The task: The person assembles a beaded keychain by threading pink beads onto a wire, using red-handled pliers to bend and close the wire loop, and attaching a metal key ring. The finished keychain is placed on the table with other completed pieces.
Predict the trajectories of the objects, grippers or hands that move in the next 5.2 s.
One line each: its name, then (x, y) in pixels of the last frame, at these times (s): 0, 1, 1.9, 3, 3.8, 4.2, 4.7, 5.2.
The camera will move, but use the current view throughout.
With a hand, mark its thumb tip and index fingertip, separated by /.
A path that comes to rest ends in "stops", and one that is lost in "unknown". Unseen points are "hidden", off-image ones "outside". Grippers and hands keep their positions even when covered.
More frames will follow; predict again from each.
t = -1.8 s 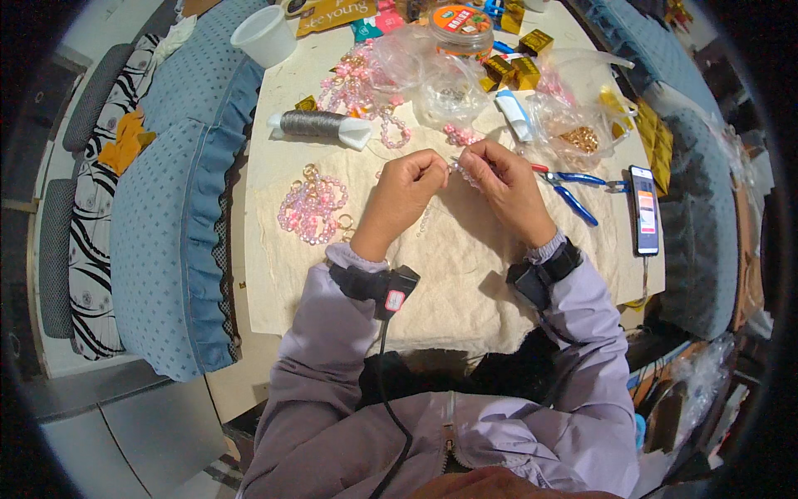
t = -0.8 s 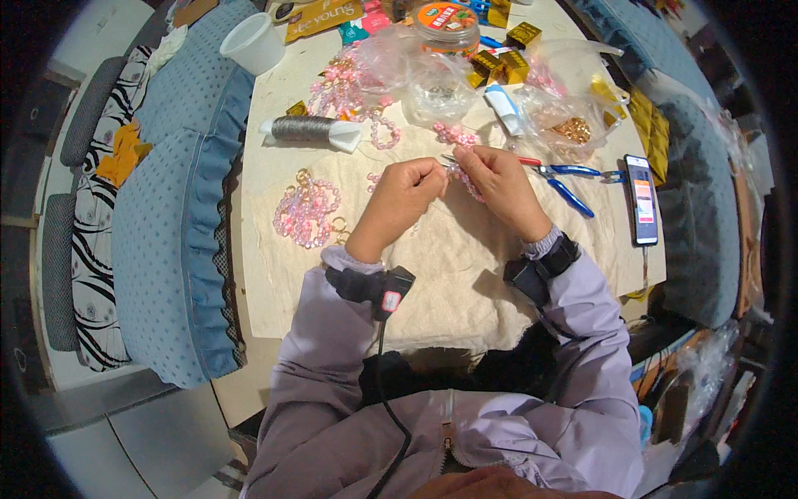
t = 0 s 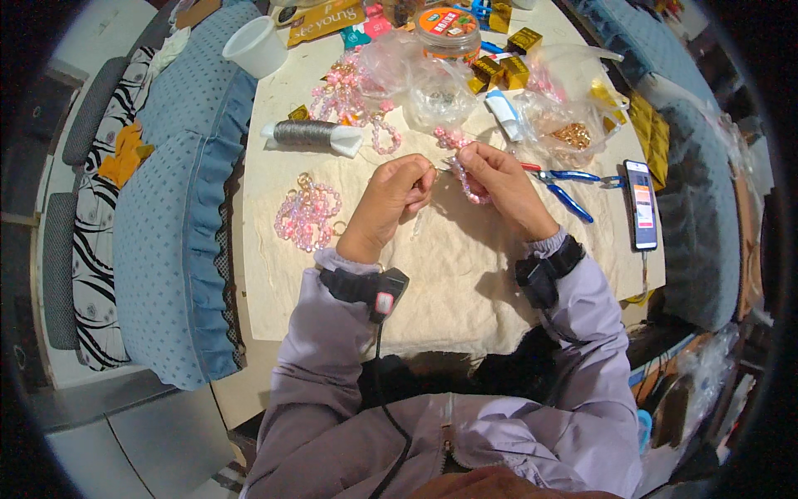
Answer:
pink beaded keychain loop: (468, 182) (454, 172) (458, 184) (451, 176) stops
right hand: (462, 148)/(458, 174) (453, 164)/(450, 162) stops

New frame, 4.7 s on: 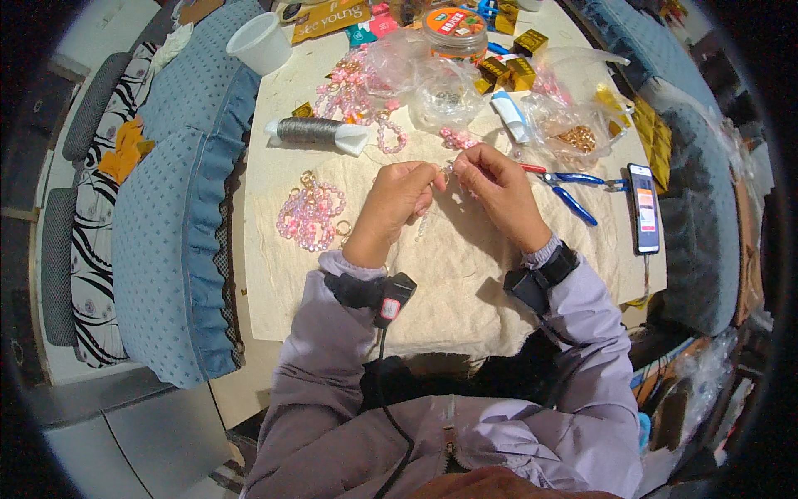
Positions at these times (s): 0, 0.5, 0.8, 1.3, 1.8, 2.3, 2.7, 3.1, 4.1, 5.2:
pink beaded keychain loop: (459, 177) (459, 177) (460, 178) (466, 182) (465, 182) (465, 182) (465, 182) (460, 178) (467, 188) (473, 185)
left hand: (434, 168)/(439, 189) (435, 169)/(441, 190) (435, 170)/(442, 191) (436, 168)/(444, 191) (436, 170)/(445, 190) (438, 172)/(445, 191) (438, 172)/(445, 190) (438, 172)/(445, 190) (437, 166)/(446, 185) (446, 166)/(449, 168)

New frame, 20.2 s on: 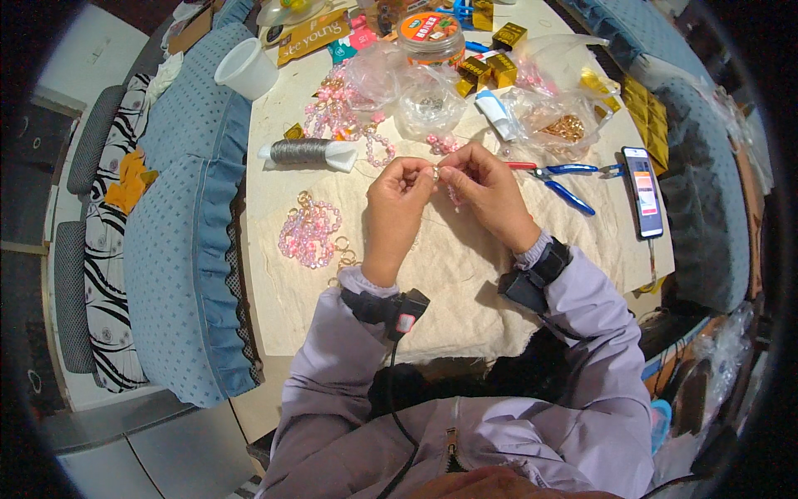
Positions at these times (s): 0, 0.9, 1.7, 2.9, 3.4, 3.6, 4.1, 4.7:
left hand: (429, 170)/(431, 169) (428, 170)/(429, 169) (432, 172)/(432, 170) (429, 170)/(429, 170) (431, 170)/(431, 167) (429, 167)/(431, 164) (433, 169)/(429, 161) (447, 175)/(441, 166)
right hand: (444, 171)/(445, 170) (447, 167)/(445, 164) (446, 170)/(444, 168) (445, 176)/(445, 171) (457, 162)/(446, 154) (451, 169)/(441, 159) (445, 177)/(444, 172) (455, 168)/(454, 173)

